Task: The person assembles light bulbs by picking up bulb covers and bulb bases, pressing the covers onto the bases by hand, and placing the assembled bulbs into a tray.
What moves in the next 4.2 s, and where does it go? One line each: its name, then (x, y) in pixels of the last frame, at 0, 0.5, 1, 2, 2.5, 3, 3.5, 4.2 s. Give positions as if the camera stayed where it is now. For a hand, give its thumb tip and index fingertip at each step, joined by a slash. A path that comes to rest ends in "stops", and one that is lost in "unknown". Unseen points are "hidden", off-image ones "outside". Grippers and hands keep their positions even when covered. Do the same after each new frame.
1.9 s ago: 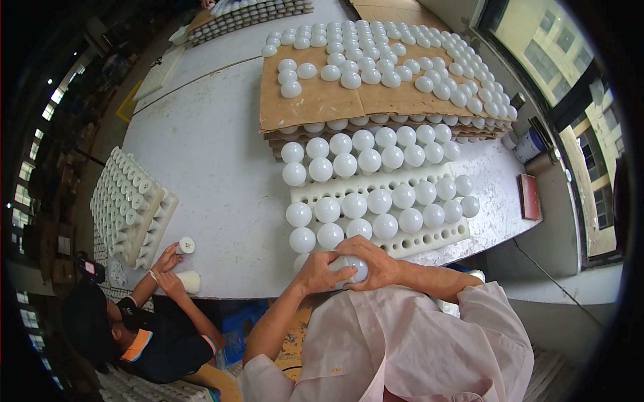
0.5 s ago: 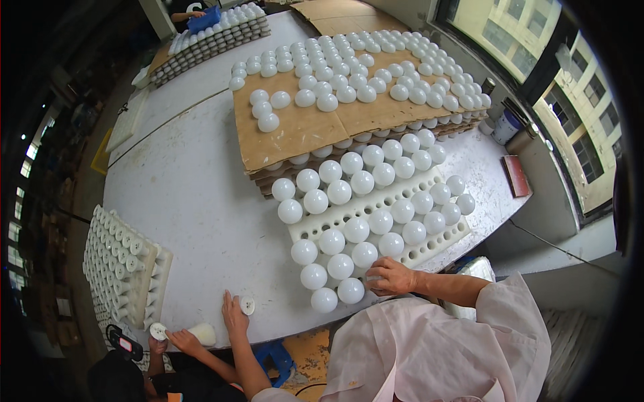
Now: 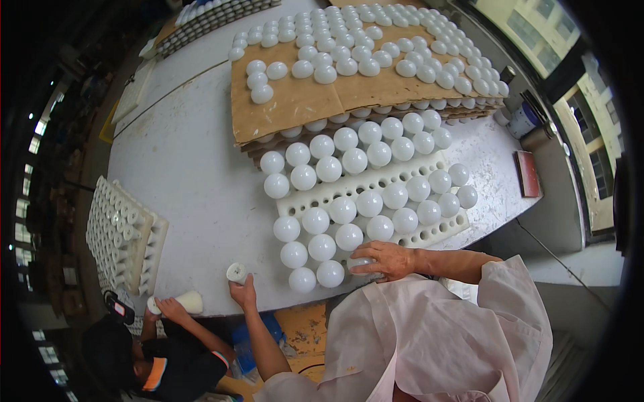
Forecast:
white dome bulb cover: (427, 74) (427, 74) (409, 80) (361, 262) (345, 287) (341, 291) (345, 292) (351, 288)
white conical bulb base: (236, 273) (260, 314) (281, 317) (327, 294) (315, 309) (314, 311) (320, 308) (330, 299)
left hand: (248, 277)/(237, 274) (263, 313)/(255, 304) (292, 319)/(278, 309) (338, 301)/(331, 274) (334, 312)/(327, 291) (335, 314)/(327, 290) (345, 300)/(334, 286) (351, 295)/(337, 280)
right hand: (375, 283)/(352, 273) (425, 104)/(432, 84) (400, 89)/(398, 70) (365, 285)/(343, 247) (351, 305)/(323, 276) (350, 306)/(318, 280) (350, 301)/(322, 284) (353, 300)/(334, 290)

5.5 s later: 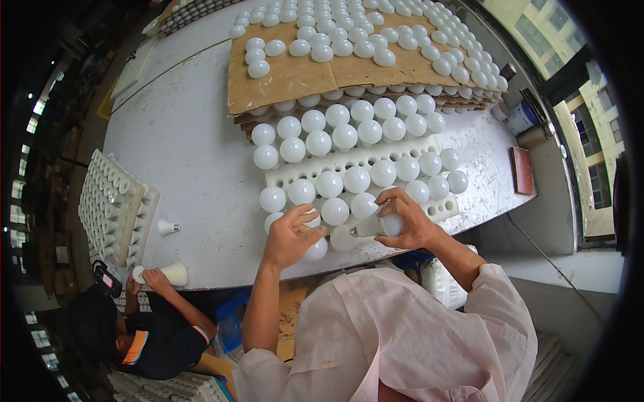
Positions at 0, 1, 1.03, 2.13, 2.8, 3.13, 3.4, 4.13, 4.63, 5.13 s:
white dome bulb cover: (391, 224) (372, 232) stops
white dome bulb cover: hidden (375, 48) (370, 47) (418, 113) (364, 197) (352, 232) (353, 244) (345, 254) (353, 261) (423, 222)
white conical bulb base: (140, 273) (140, 273) (140, 273) (140, 273) (212, 225) (280, 262) (306, 268) (311, 268) (322, 272) (410, 218)
left hand: (325, 229)/(315, 211) (273, 275)/(273, 271) (274, 280)/(273, 277) (211, 235)/(198, 220) (237, 222)/(226, 218) (300, 262)/(305, 245) (326, 268)/(329, 253) (338, 271)/(332, 256) (347, 272)/(344, 260) (334, 237)/(334, 229)
right hand: (376, 242)/(376, 219) (370, 52)/(374, 34) (365, 52)/(367, 35) (431, 104)/(418, 100) (362, 225)/(358, 177) (354, 255)/(340, 214) (354, 269)/(336, 231) (348, 274)/(325, 238) (345, 271)/(335, 254) (403, 239)/(415, 209)

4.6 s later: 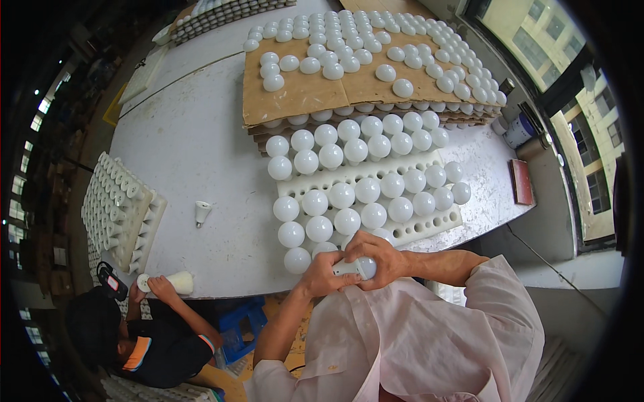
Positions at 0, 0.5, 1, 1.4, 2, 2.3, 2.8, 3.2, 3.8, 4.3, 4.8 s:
white dome bulb cover: (365, 267) (430, 230) (406, 233) stops
white conical bulb base: (346, 268) (419, 223) hidden hidden hidden hidden hidden hidden hidden hidden hidden
white dome bulb cover: (402, 87) (402, 87) (402, 87) (406, 89) (428, 143) (454, 199) (418, 209) (383, 231) (375, 252) (373, 255) (379, 261)
white conical bulb base: (144, 282) (144, 282) (144, 282) (144, 282) (144, 282) (211, 217) (228, 220) (347, 243) (368, 251) (368, 251) (376, 257)
left hand: (360, 278)/(356, 267) (346, 245)/(346, 238) unknown
right hand: (358, 277)/(349, 260) (411, 247)/(423, 218) (409, 237)/(413, 214) (404, 99)/(414, 78) (437, 143)/(429, 129) (455, 210)/(456, 186) (408, 230)/(413, 193) (382, 257)/(367, 216) (378, 276)/(362, 236) (371, 272)/(358, 239) (373, 268)/(369, 251)

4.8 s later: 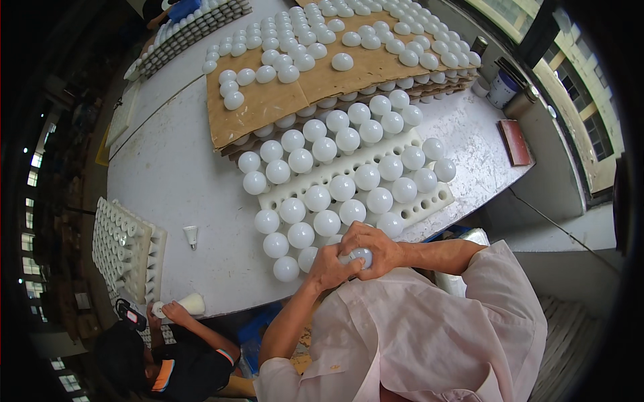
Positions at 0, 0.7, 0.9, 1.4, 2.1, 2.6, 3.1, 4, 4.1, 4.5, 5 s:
white dome bulb cover: (361, 258) (418, 211) (414, 214) stops
white dome bulb cover: (342, 61) (342, 61) (342, 61) (346, 62) (412, 137) (429, 188) (329, 219) (351, 255) (350, 257) (362, 259) (458, 205)
white conical bulb base: (191, 235) (191, 235) (191, 235) (191, 235) (174, 254) (185, 254) (248, 257) (327, 257) (326, 259) (340, 258) (443, 192)
left hand: (362, 263)/(351, 259) (360, 240)/(359, 231) (350, 241)/(347, 231) (284, 265)/(280, 260) (191, 255)/(189, 264) (192, 252)/(192, 262) (273, 267)/(270, 248) (344, 271)/(338, 262) (345, 271)/(339, 262) (355, 270)/(350, 265) (338, 245)/(337, 233)
right hand: (356, 266)/(346, 252) (412, 225)/(415, 204) (411, 226)/(411, 206) (351, 76)/(351, 53) (416, 143)/(412, 121) (426, 197)/(429, 168) (332, 245)/(319, 202) (355, 275)/(331, 240) (351, 276)/(328, 243) (355, 271)/(346, 255) (440, 216)/(456, 190)

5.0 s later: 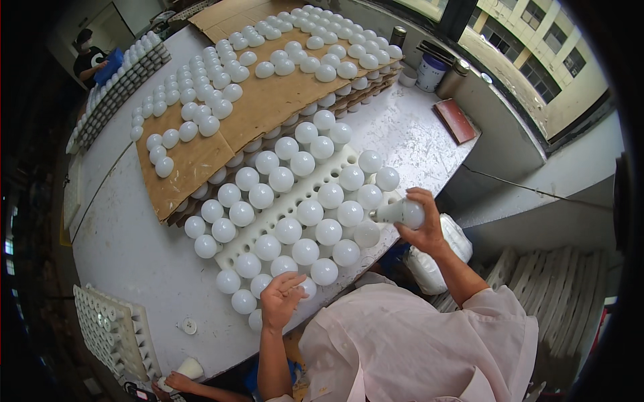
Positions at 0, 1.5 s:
white dome bulb cover: (412, 213) (403, 203)
left hand: (302, 288)/(298, 275) (201, 336)/(189, 330)
right hand: (396, 229)/(405, 200) (344, 127)/(330, 118)

